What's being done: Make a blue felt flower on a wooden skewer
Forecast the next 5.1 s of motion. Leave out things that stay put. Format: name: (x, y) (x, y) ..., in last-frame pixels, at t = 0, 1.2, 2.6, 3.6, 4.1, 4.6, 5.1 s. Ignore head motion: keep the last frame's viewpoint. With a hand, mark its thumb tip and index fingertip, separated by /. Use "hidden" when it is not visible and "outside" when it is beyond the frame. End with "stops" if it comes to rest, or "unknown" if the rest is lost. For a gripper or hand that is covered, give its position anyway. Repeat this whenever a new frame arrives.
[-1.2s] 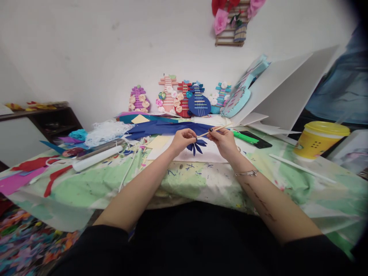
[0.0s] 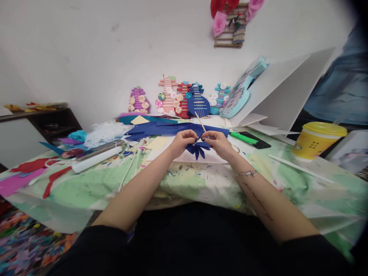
blue felt flower: (197, 149) (206, 153) (202, 151) (201, 149) (192, 148) stops
wooden skewer: (204, 130) (210, 141) (205, 132) (206, 136) (206, 133) (202, 136) (208, 136)
left hand: (198, 141)/(196, 139) (201, 152)/(204, 140) (202, 141)/(200, 138) (201, 140)/(197, 138) (196, 138)/(192, 134) (195, 138)/(194, 133) (195, 133)/(193, 133)
right hand: (201, 139)/(201, 138) (204, 141)/(208, 143) (201, 138)/(205, 138) (200, 143)/(202, 137) (210, 139)/(203, 137) (214, 138)/(207, 139) (214, 139)/(204, 135)

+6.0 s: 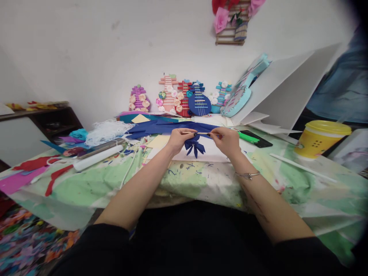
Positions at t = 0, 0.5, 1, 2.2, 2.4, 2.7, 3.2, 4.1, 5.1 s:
blue felt flower: (194, 146) (194, 143) (194, 144) (197, 146) (197, 145) (198, 145) (199, 143) (199, 138) (196, 142)
wooden skewer: (207, 133) (208, 133) (208, 133) (209, 136) (209, 136) (209, 136) (210, 136) (212, 135) (219, 134)
left hand: (198, 135)/(196, 132) (198, 135)/(196, 131) (198, 135)/(196, 131) (200, 139)/(197, 135) (200, 140)/(199, 134) (202, 136)/(200, 134) (201, 137)/(199, 133) (199, 138)/(203, 136) (195, 139)/(200, 140)
right hand: (211, 133)/(210, 135) (211, 134)/(210, 136) (210, 132)/(210, 135) (202, 135)/(210, 142) (203, 134)/(211, 141) (203, 133)/(210, 141) (206, 133)/(209, 138) stops

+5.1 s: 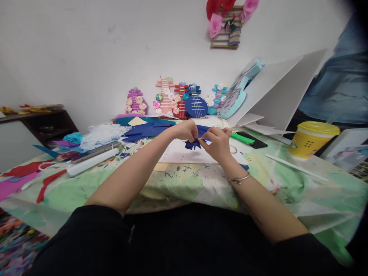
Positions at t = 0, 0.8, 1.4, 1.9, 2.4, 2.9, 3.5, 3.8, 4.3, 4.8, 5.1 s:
blue felt flower: (193, 144) (191, 145) (191, 146) (192, 146) (197, 138) (196, 141) (198, 143) (199, 143) (198, 143) (202, 150) (202, 152)
wooden skewer: (215, 136) (214, 136) (214, 136) (214, 136) (188, 117) (187, 119) (191, 122) (192, 122) (192, 123) (200, 128) (201, 129)
left hand: (191, 141)/(196, 142) (191, 142)/(194, 141) (191, 144)/(194, 144) (191, 142)/(194, 142) (191, 138)/(191, 136) (193, 140)/(192, 137) (194, 144)/(195, 140) (195, 145)/(195, 141) (195, 144)/(194, 141) (198, 148)/(195, 141) (199, 149)/(194, 142)
right hand: (201, 137)/(204, 140) (198, 139)/(201, 140) (199, 139)/(201, 141) (200, 137)/(200, 139) (208, 129)/(209, 129) (198, 141)/(199, 137) (198, 143)/(198, 138) (198, 142)/(197, 138) (200, 140)/(200, 137) (200, 137)/(199, 138) (198, 140)/(200, 141)

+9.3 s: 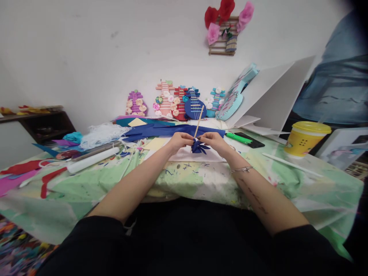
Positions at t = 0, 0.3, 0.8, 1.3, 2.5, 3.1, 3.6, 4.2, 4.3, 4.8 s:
blue felt flower: (199, 146) (199, 147) (201, 147) (200, 148) (200, 150) (199, 150) (199, 150) (201, 152) (200, 155) (196, 146)
wooden skewer: (199, 123) (200, 124) (202, 124) (201, 125) (204, 126) (204, 126) (204, 126) (206, 125) (208, 124) (226, 127)
left hand: (195, 144)/(194, 140) (196, 144)/(195, 140) (197, 143)/(196, 137) (197, 145)/(195, 137) (199, 148)/(193, 140) (199, 148)/(193, 142) (199, 149)/(195, 142) (199, 150)/(198, 145) (199, 152)/(198, 146) (192, 142)/(193, 137)
right hand: (197, 139)/(200, 141) (197, 142)/(199, 143) (201, 142)/(203, 142) (201, 135)/(200, 134) (199, 137)/(199, 137) (198, 137)/(199, 137) (198, 137)/(199, 137) (201, 133)/(202, 134) (204, 129)/(205, 131) (219, 127)/(218, 118)

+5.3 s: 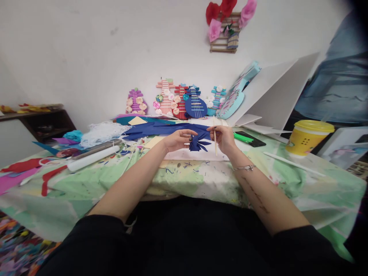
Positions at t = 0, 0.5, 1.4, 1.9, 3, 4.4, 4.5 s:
wooden skewer: (216, 141) (206, 138) (210, 143) stops
left hand: (192, 141)/(196, 135) (195, 143)/(197, 138) (199, 144)/(199, 136) stops
right hand: (214, 130)/(210, 130) (202, 142)/(200, 136) (198, 137)/(202, 137) stops

